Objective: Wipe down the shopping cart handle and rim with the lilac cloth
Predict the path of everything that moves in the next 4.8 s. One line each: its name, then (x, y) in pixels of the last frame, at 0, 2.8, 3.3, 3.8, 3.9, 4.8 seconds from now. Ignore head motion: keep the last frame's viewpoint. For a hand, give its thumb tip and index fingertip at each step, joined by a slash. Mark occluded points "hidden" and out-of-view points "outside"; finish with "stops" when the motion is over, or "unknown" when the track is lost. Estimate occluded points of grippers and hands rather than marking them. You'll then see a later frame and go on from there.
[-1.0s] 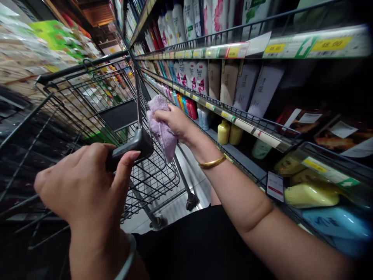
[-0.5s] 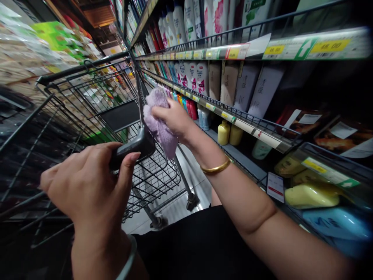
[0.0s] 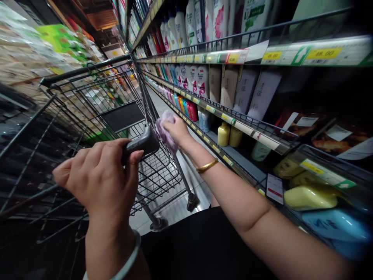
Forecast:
black wire shopping cart: (114, 142) (109, 148) (104, 143) (108, 141) (109, 141) (107, 136)
lilac cloth: (166, 130) (190, 146) (198, 143) (195, 132) (194, 119) (194, 121)
left hand: (141, 148)/(128, 143) (98, 156)/(111, 160) (120, 144)/(130, 133) unknown
right hand: (161, 122)/(161, 122) (178, 134)/(181, 134) (187, 134)/(190, 134) (188, 123)/(189, 122) (190, 114)/(190, 111) (194, 112)/(195, 109)

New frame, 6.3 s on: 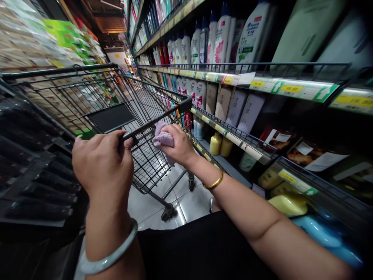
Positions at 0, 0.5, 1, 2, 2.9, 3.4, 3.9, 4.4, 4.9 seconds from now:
lilac cloth: (163, 138) (146, 163) (160, 143) (167, 126) (171, 133) (176, 132) (181, 131) (184, 134) (192, 135)
right hand: (162, 140)/(164, 133) (145, 165)/(142, 156) (157, 147)/(160, 141) (164, 131)/(170, 115) (172, 133)/(170, 127) (177, 133)/(175, 128) (183, 132)/(181, 126) (184, 132)/(182, 127) (191, 132)/(190, 128)

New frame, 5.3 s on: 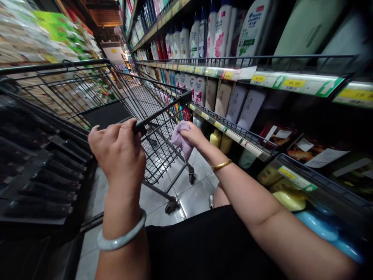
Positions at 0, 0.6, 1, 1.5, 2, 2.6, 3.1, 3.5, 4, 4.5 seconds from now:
black wire shopping cart: (111, 124) (110, 123) (111, 123) (103, 125) (103, 125) (106, 123) (99, 128) (83, 132) (80, 132) (88, 128)
lilac cloth: (182, 138) (187, 140) (183, 140) (173, 135) (169, 125) (142, 113) (151, 114) (169, 108) (162, 122) (167, 130)
left hand: (138, 133)/(138, 120) (122, 135)/(120, 129) (145, 139)/(132, 125) (152, 145)/(147, 119) (151, 145)/(148, 113) (129, 148)/(117, 123) (123, 141)/(126, 129) (135, 146)/(140, 126) (134, 144)/(140, 124) (127, 145)/(129, 138)
right hand: (180, 135)/(177, 131) (186, 136)/(186, 133) (177, 138)/(178, 136) (174, 130)/(173, 123) (167, 121)/(163, 114) (139, 111)/(141, 110) (148, 114)/(149, 107) (170, 106)/(170, 99) (161, 126)/(157, 120) (170, 132)/(163, 129)

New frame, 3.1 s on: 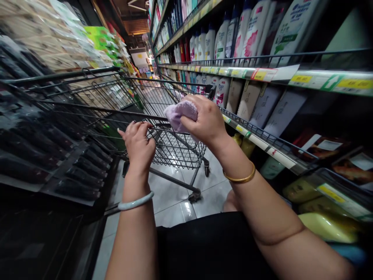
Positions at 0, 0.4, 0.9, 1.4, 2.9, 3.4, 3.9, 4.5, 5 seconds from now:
black wire shopping cart: (131, 124) (120, 128) (118, 128) (122, 124) (159, 130) (162, 134) (155, 136) (147, 141) (147, 139)
lilac cloth: (180, 114) (197, 108) (188, 122) (190, 130) (228, 124) (227, 124) (222, 122) (214, 119) (208, 120)
left hand: (150, 138)/(153, 127) (160, 143)/(165, 125) (159, 142)/(166, 123) (152, 142)/(153, 136) (169, 141)/(170, 135) (157, 152)/(138, 138) (161, 153)/(150, 135) (171, 153)/(169, 159) (168, 153)/(166, 160)
right hand: (177, 114)/(178, 107) (199, 106)/(199, 100) (187, 127)/(183, 120) (193, 132)/(186, 129) (228, 123)/(232, 119) (229, 123)/(233, 120) unknown

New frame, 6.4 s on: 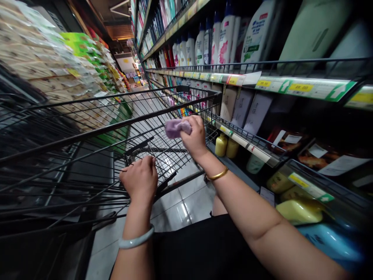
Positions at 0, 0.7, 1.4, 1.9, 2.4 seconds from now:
lilac cloth: (177, 128) (167, 144) (157, 167) (156, 151) (152, 138)
right hand: (178, 130)/(177, 126) (168, 146)/(167, 139) (160, 167)/(155, 162) (159, 152)/(154, 148) (154, 139)/(152, 133)

